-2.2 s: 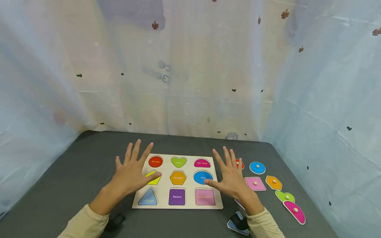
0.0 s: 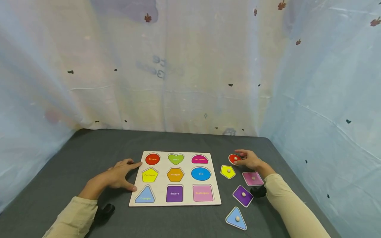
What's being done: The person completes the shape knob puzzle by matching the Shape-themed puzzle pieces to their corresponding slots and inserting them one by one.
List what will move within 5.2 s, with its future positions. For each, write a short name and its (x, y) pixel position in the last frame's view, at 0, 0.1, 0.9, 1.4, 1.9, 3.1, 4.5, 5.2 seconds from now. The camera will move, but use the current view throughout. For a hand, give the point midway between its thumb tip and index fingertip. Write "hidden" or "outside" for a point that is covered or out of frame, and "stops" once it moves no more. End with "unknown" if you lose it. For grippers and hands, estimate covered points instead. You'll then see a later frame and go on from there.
red circle puzzle piece: (235, 159) (235, 159) (235, 159) (235, 160) (235, 158) (218, 155) (184, 156) (168, 157)
right hand: (233, 158) (233, 159) (234, 160) (234, 160) (234, 158) (216, 154) (181, 155) (166, 155)

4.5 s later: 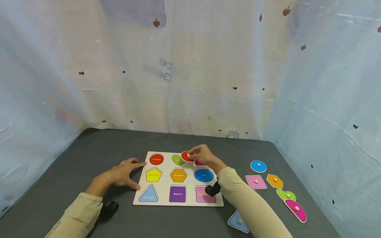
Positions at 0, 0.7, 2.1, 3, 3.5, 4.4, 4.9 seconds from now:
red circle puzzle piece: (188, 157) (172, 157) (155, 158) stops
right hand: (185, 156) (170, 156) (152, 158) (152, 160) (154, 159) (154, 154) (160, 153)

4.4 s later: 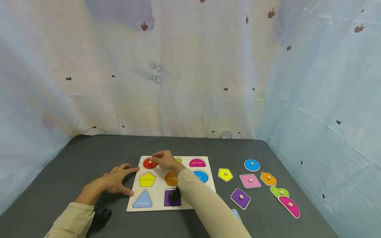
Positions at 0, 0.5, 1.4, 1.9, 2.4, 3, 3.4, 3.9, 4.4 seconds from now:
right hand: (147, 159) (153, 157) (169, 158) (180, 160) (194, 163) (217, 166) (234, 167) (246, 171) (262, 175)

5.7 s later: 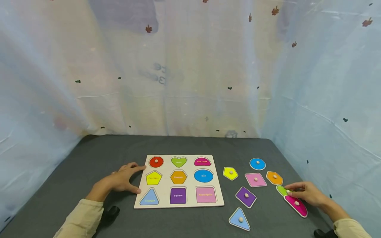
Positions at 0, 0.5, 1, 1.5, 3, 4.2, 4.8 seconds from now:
green heart puzzle piece: (285, 192) (286, 189) (282, 180) (269, 176) (236, 168) (220, 164) (208, 163)
right hand: (286, 192) (287, 190) (282, 181) (268, 176) (236, 168) (220, 164) (208, 164)

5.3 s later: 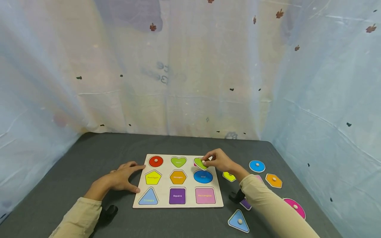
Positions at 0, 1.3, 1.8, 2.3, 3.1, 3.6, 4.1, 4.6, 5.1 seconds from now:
green heart puzzle piece: (201, 163) (178, 161) stops
right hand: (200, 163) (177, 161) (176, 161) (176, 162) (176, 162) (174, 162) (178, 154) (181, 156) (188, 160)

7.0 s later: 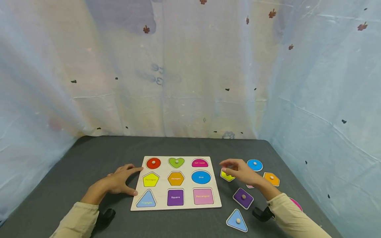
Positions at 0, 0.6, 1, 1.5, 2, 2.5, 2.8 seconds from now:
right hand: (219, 169) (232, 175) (243, 177) (258, 181) (275, 190) (287, 202) (289, 205)

